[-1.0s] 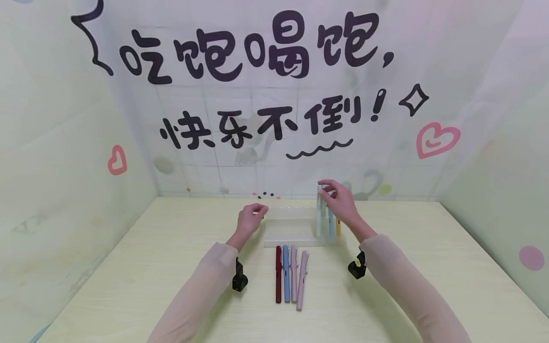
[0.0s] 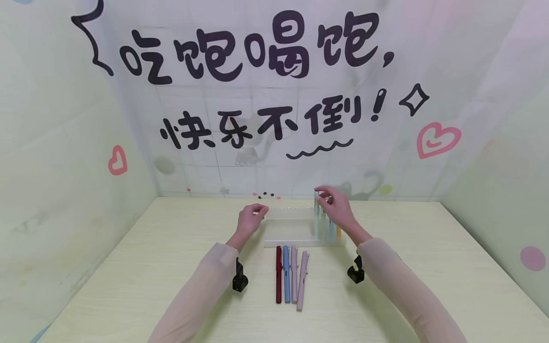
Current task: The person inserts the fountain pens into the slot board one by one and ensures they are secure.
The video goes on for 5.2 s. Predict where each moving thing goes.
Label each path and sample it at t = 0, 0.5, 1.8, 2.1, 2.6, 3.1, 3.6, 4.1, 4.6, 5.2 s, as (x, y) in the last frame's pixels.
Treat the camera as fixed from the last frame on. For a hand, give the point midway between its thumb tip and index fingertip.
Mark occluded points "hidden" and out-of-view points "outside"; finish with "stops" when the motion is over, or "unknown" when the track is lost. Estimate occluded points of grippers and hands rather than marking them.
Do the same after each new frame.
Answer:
pink fountain pen: (302, 281) (302, 281) (302, 281) (302, 281) (302, 281) (302, 281) (302, 282) (317, 278) stops
right hand: (308, 194) (307, 196) (307, 194) (308, 193) (302, 217) (294, 250) (293, 257) (297, 251) (298, 247) (296, 247)

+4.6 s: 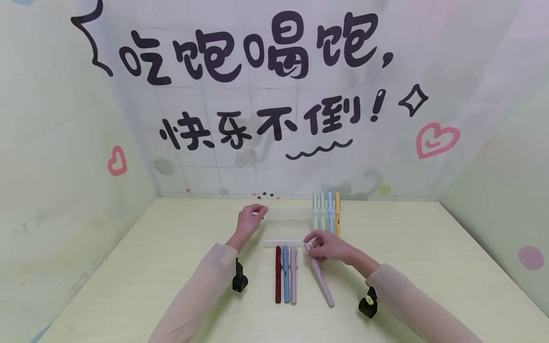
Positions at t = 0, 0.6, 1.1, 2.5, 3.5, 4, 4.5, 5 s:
pink fountain pen: (320, 275) (319, 275) (318, 269) (315, 218) (310, 213) stops
right hand: (299, 249) (297, 248) (297, 241) (304, 192) (300, 193) (297, 197) stops

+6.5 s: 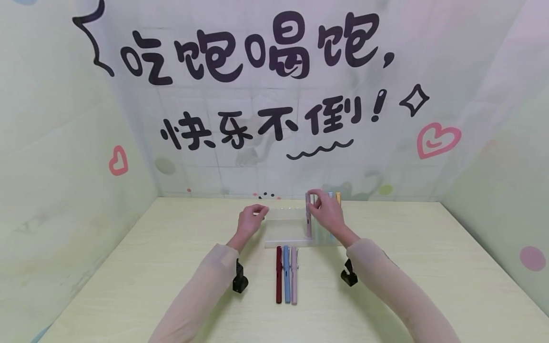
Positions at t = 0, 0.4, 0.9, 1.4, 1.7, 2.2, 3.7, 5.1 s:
pink fountain pen: (294, 275) (294, 275) (294, 275) (297, 278) (300, 279) (309, 280) (313, 264) (305, 220)
right hand: (300, 199) (294, 218) (289, 247) (285, 255) (287, 258) (290, 258) (294, 237) (295, 193)

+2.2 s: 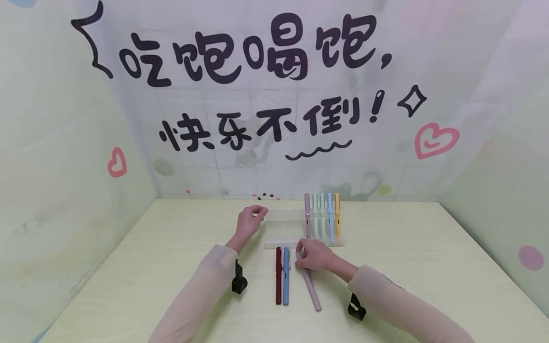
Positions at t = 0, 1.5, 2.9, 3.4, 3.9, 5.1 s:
pink fountain pen: (309, 281) (313, 265) (304, 221) (302, 212) (302, 216) (301, 217)
right hand: (290, 258) (293, 237) (294, 193) (294, 190) (292, 196) (293, 198)

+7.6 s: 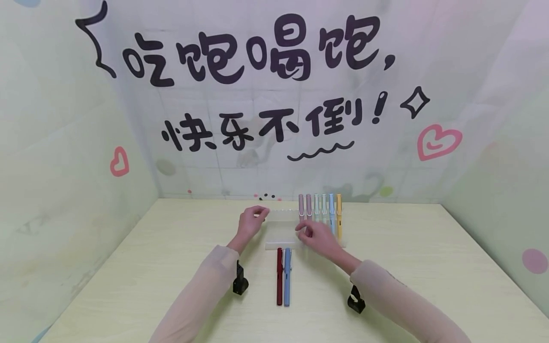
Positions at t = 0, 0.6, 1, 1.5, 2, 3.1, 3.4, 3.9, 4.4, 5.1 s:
steel blue fountain pen: (287, 277) (287, 277) (287, 277) (291, 280) (294, 280) (310, 272) (310, 269) (306, 254) (303, 241) (301, 226)
right hand: (289, 232) (282, 252) (278, 255) (280, 257) (283, 260) (286, 250) (287, 243) (290, 227) (290, 214) (288, 200)

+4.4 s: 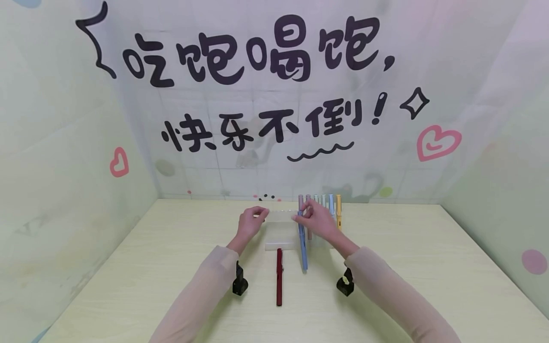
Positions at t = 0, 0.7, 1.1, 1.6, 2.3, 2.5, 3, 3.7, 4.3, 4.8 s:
steel blue fountain pen: (303, 242) (301, 227) (298, 216) (296, 214) (295, 219) stops
right hand: (289, 215) (287, 201) (288, 192) (287, 193) (284, 200) stops

